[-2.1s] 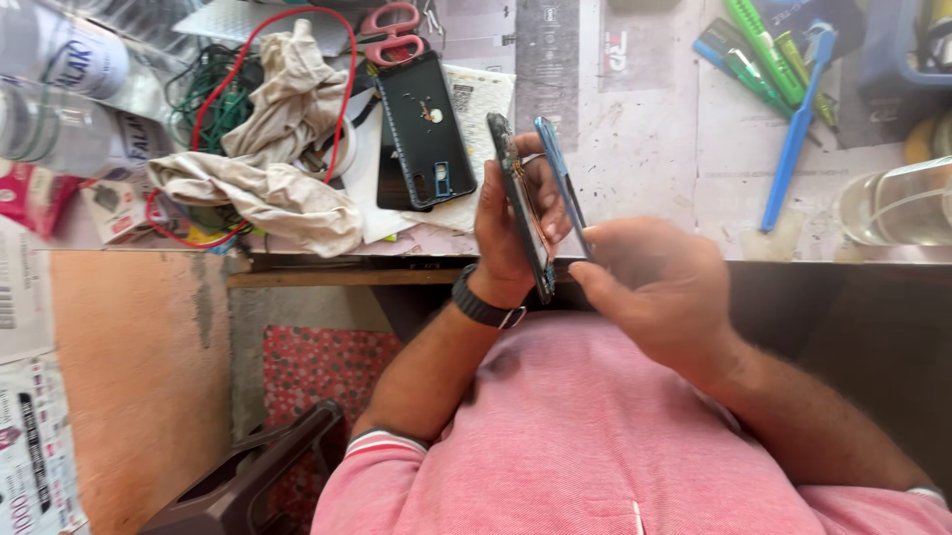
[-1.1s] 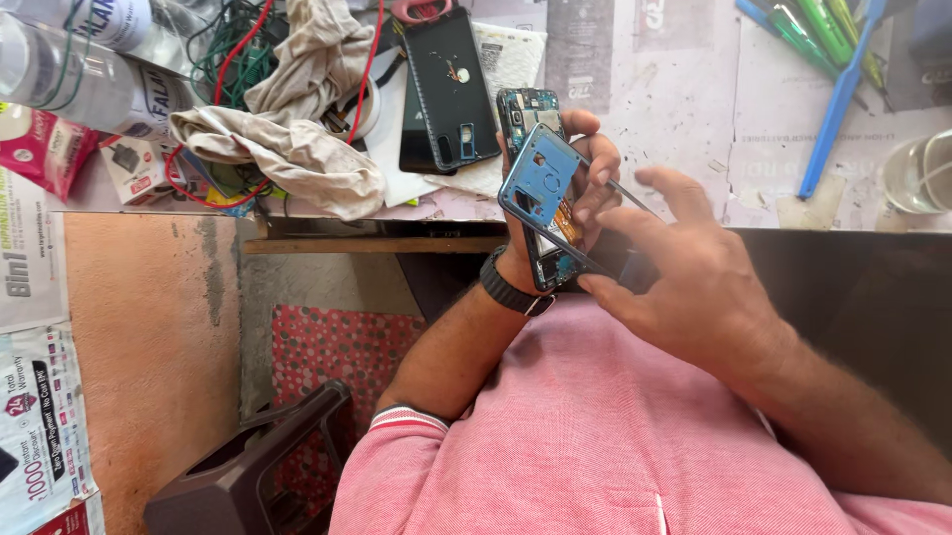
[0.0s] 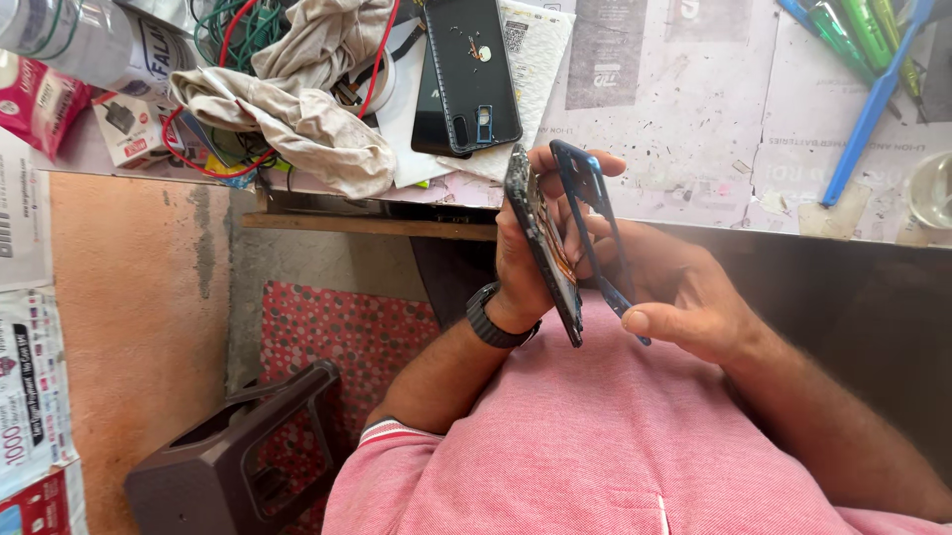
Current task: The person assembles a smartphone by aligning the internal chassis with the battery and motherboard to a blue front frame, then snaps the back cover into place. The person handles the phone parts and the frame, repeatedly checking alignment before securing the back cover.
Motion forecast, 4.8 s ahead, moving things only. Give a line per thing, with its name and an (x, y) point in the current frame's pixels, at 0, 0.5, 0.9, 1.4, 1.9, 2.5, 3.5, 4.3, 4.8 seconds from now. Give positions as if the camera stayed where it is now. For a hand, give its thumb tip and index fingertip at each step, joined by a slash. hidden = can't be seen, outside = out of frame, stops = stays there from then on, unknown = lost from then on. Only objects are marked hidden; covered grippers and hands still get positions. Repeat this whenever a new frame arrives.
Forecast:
phone chassis with battery and motherboard: (544, 245) (563, 236) (558, 245) (562, 242) (545, 248) (541, 252) (528, 252) (536, 247) (561, 261)
blue phone frame: (598, 238) (612, 222) (635, 223) (630, 220) (594, 236) (583, 236) (575, 241) (598, 236) (671, 199)
thin metal tweezers: hidden hidden (629, 313) (629, 315) hidden hidden hidden hidden (653, 329)
left hand: (501, 222)/(570, 160) (522, 217)/(559, 149) (511, 215)/(568, 155) (517, 214)/(573, 151) (499, 214)/(581, 155) (485, 222)/(580, 167) (473, 218)/(576, 171) (471, 214)/(584, 170) (505, 215)/(611, 177)
right hand: (629, 318)/(574, 229) (654, 303)/(581, 216) (684, 303)/(585, 225) (683, 299)/(587, 227) (623, 331)/(583, 243) (609, 343)/(600, 241) (605, 345)/(596, 243) (633, 327)/(585, 231) (771, 226)/(638, 236)

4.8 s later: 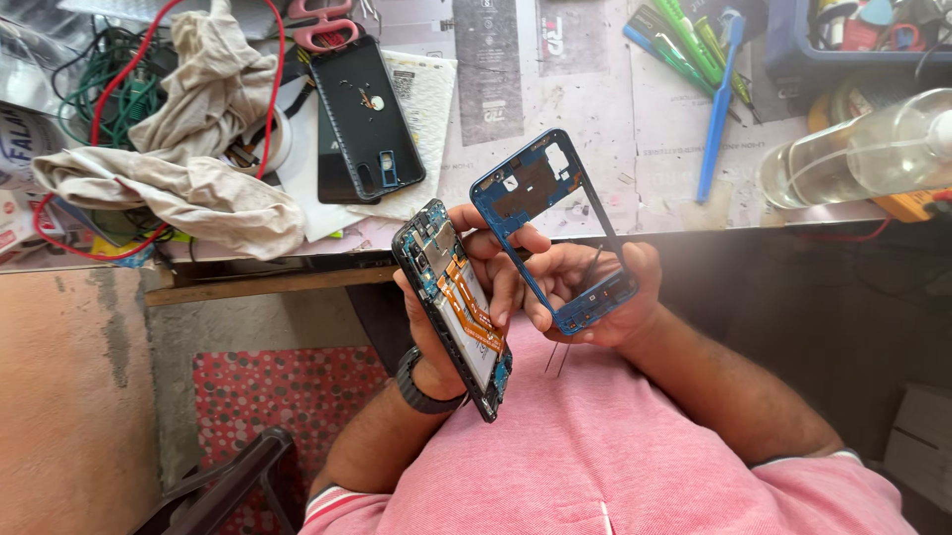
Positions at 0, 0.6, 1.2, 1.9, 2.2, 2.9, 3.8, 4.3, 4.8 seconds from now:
phone chassis with battery and motherboard: (454, 308) (452, 306) (435, 282) (448, 278) (449, 277) (443, 270) (448, 261) (458, 262) (481, 252)
blue phone frame: (553, 232) (551, 232) (541, 258) (540, 235) (557, 240) (598, 227) (541, 240) (481, 246) (485, 245)
thin metal tweezers: (559, 354) (558, 354) (535, 360) (551, 360) (560, 370) (566, 362) (554, 348) hidden hidden
left hand: (389, 274)/(490, 222) (385, 271)/(487, 214) (371, 238)/(466, 205) (384, 233)/(480, 192) (388, 231)/(484, 192) (392, 213)/(484, 207) (391, 209)/(493, 193) (398, 219)/(486, 187) (411, 218)/(492, 174)
right hand: (640, 243)/(532, 268) (633, 238)/(532, 268) (616, 315)/(508, 306) (616, 268)/(498, 281) (648, 263)/(519, 285) (687, 277)/(550, 278) (596, 313)/(518, 259) (501, 327)/(511, 240) (494, 324)/(511, 235)

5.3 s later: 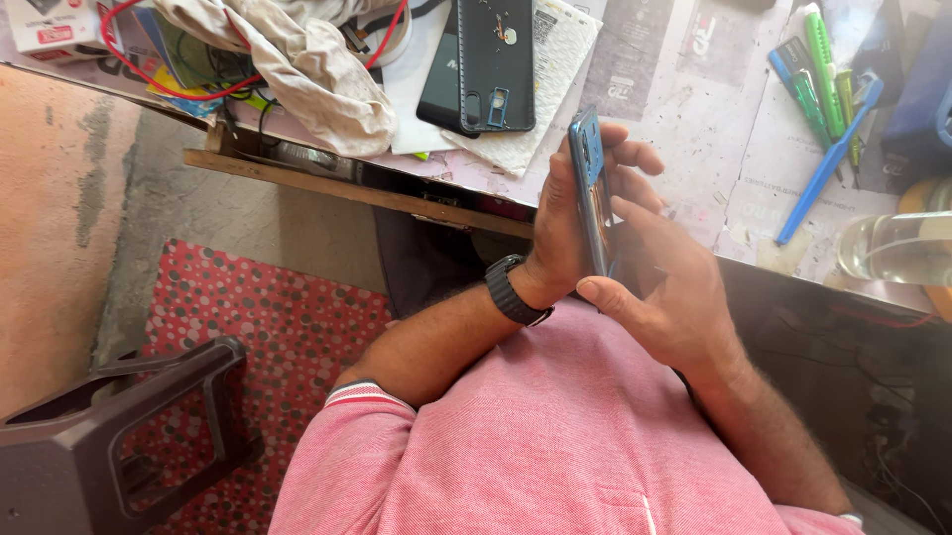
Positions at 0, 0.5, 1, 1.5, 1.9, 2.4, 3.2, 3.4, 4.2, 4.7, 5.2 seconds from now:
phone chassis with battery and motherboard: (591, 205) (593, 201) (598, 203) (606, 202) (598, 200) (594, 194) (595, 206) (613, 205) (631, 189) stops
blue phone frame: (597, 201) (598, 200) (603, 202) (628, 199) (617, 194) (601, 192) (600, 206) (617, 204) (633, 188) stops
left hand: (552, 155)/(620, 140) (555, 166)/(612, 151) (567, 179)/(619, 158) (598, 188)/(615, 167) (584, 191)/(609, 153) (580, 195)/(601, 155) (558, 166)/(604, 137) (586, 164)/(614, 120) (594, 200)/(655, 134) (606, 220)/(655, 143) (619, 192)/(622, 140)
right hand: (581, 288)/(618, 200) (583, 289)/(618, 218) (589, 273)/(615, 204) (625, 255)/(637, 200) (612, 256)/(625, 205) (598, 264)/(629, 216) (605, 301)/(615, 232) (611, 301)/(623, 227) (602, 297)/(673, 199) (607, 306)/(662, 204) (643, 248)/(661, 212)

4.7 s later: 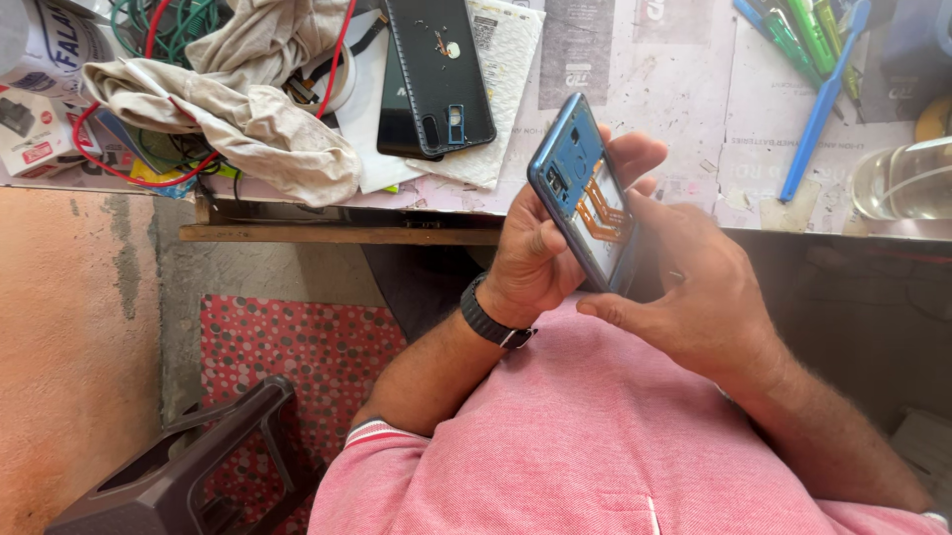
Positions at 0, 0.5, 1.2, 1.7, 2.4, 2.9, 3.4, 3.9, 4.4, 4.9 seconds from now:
phone chassis with battery and motherboard: (588, 196) (591, 193) (573, 188) (588, 175) (627, 152) (626, 154) (630, 154) (621, 156) (619, 163) (634, 160)
blue phone frame: (589, 195) (594, 192) (575, 186) (589, 173) (634, 151) (637, 153) (639, 154) (634, 154) (633, 162) (655, 158)
left hand: (556, 233)/(604, 138) (571, 198)/(573, 138) (531, 209)/(569, 118) (552, 204)/(580, 103) (625, 230)/(600, 113) (638, 229)/(618, 162) (643, 225)/(618, 166) (648, 227)/(619, 154) (647, 223)/(615, 161) (660, 222)/(626, 171)
right hand: (588, 310)/(624, 198) (609, 249)/(616, 212) (591, 271)/(624, 188) (605, 266)/(631, 176) (632, 261)/(651, 163) (624, 261)/(642, 171) (620, 268)/(648, 167) (618, 251)/(634, 171) (654, 223)/(643, 182) (677, 187)/(668, 182)

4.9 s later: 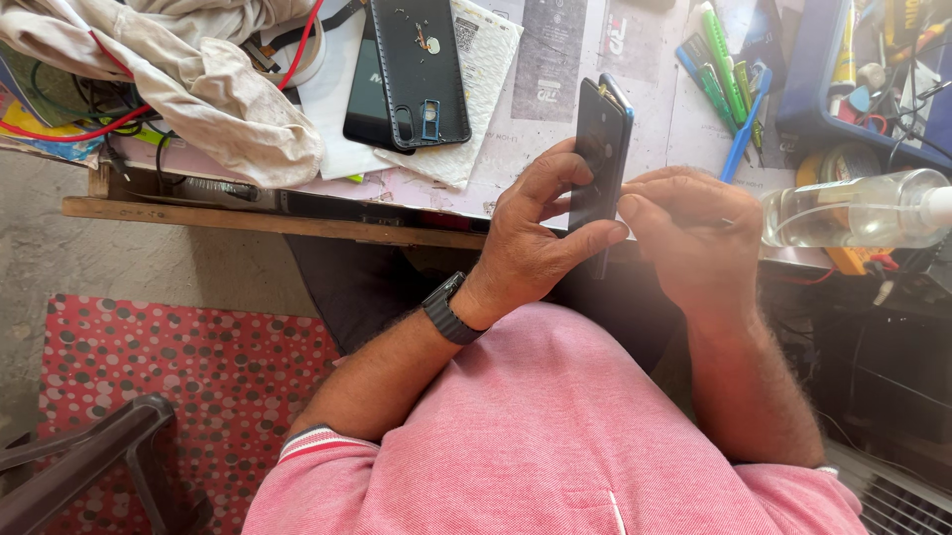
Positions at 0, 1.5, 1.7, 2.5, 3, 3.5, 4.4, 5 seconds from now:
thin metal tweezers: (720, 223) (738, 221) (738, 220) (736, 214) stops

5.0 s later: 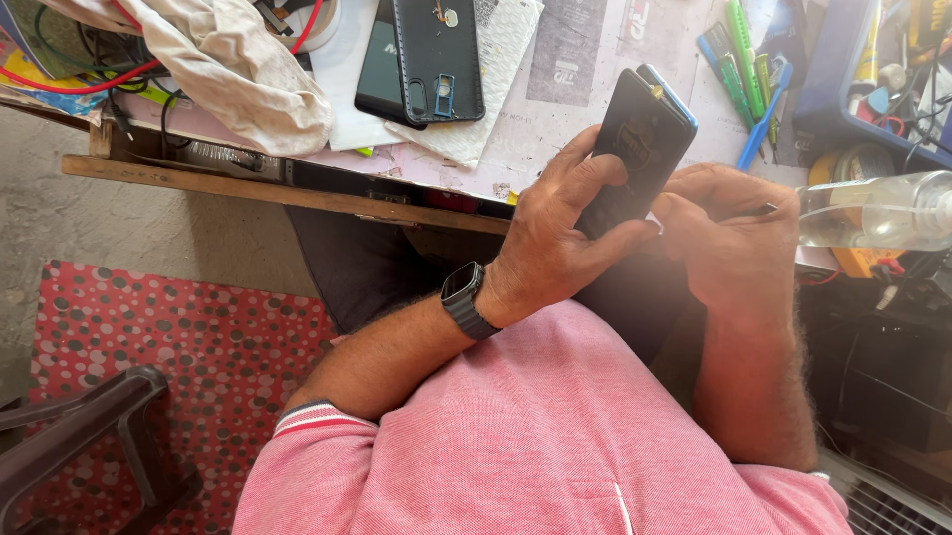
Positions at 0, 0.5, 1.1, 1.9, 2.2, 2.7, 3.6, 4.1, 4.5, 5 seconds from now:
phone chassis with battery and motherboard: (637, 155) (615, 177) (587, 176) (597, 144) (597, 156) (596, 154) (594, 163) (595, 177) (586, 175) (596, 153)
blue phone frame: (654, 153) (623, 178) (588, 173) (598, 141) (597, 153) (597, 151) (594, 160) (595, 174) (586, 172) (596, 150)
thin metal tweezers: (762, 210) hidden hidden hidden hidden hidden hidden hidden hidden (674, 229)
left hand: (648, 230)/(624, 170) (613, 229)/(600, 171) (575, 220)/(605, 131) (571, 181)/(568, 136) (531, 139)/(556, 127) (545, 140)/(553, 143) (521, 113)/(531, 125) (526, 129)/(537, 124) (517, 114)/(520, 132) (562, 171)/(567, 168)
right hand: (665, 196)/(655, 193) (645, 229)/(664, 186) (566, 279)/(646, 157) (596, 226)/(631, 157) (604, 236)/(618, 193) (599, 238)/(613, 194) (601, 241)/(610, 199) (600, 250)/(612, 208) (592, 248)/(601, 209) (609, 233)/(613, 188)

